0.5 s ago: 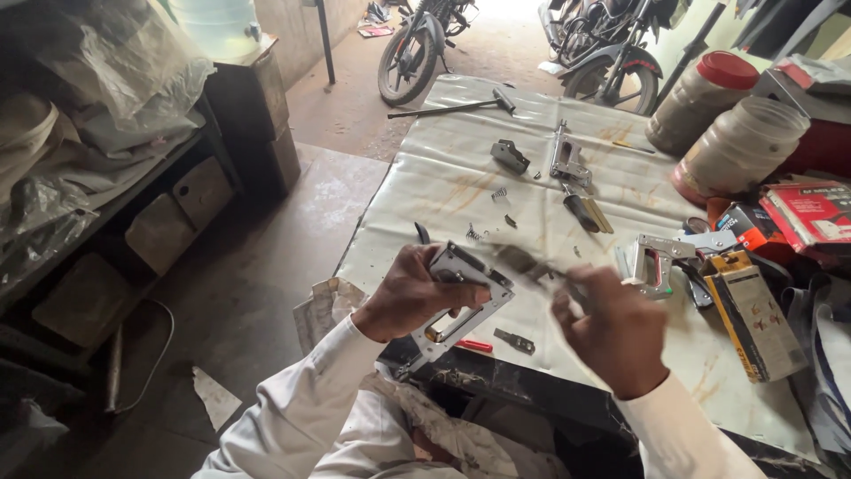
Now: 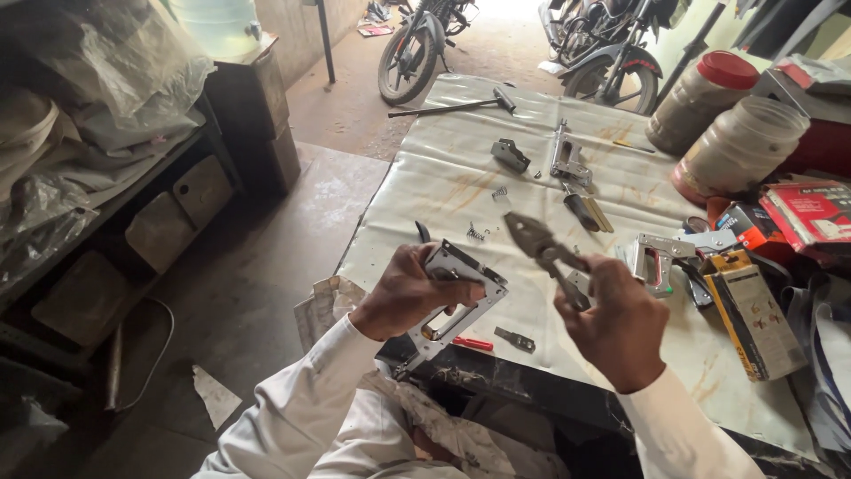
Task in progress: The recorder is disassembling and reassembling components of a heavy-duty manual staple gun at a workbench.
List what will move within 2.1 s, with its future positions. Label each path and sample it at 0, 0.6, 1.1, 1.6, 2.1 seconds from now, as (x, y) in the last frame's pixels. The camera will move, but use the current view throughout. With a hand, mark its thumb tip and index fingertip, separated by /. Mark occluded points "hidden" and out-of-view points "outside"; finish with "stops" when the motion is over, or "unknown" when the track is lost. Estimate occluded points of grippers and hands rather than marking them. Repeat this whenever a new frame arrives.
silver staple gun body: (453, 301) (450, 302) (453, 302) (472, 282) (459, 259)
dark metal pliers: (552, 258) (531, 267) (528, 280) (543, 297) (537, 280)
left hand: (475, 294)/(476, 279) (476, 296)/(477, 279) (481, 302)/(482, 284) (485, 307)/(491, 276) (469, 284)/(459, 259)
right hand: (558, 291)/(579, 265) (548, 303)/(565, 271) (548, 306)/(568, 278) (548, 335)/(569, 314) (534, 319)/(563, 292)

